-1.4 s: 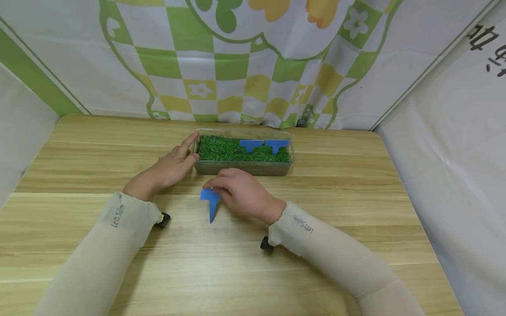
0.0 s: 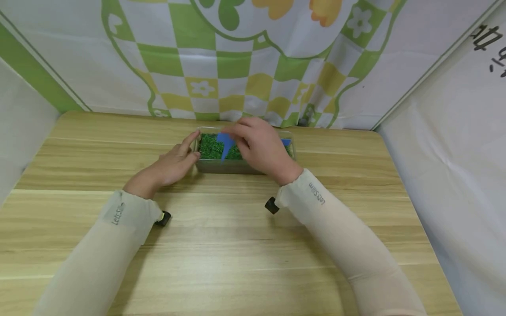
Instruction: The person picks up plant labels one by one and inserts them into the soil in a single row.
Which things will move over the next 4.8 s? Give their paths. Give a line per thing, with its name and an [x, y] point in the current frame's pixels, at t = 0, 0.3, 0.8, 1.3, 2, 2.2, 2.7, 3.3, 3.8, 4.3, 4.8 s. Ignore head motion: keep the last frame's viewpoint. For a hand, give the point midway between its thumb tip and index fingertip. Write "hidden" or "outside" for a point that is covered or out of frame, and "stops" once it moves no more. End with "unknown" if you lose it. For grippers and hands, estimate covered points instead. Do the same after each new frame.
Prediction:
right hand: [221, 133] [221, 127] [219, 127] [214, 132] [212, 133] [213, 133] [212, 136] [212, 140] [212, 140] [225, 136] [268, 138]

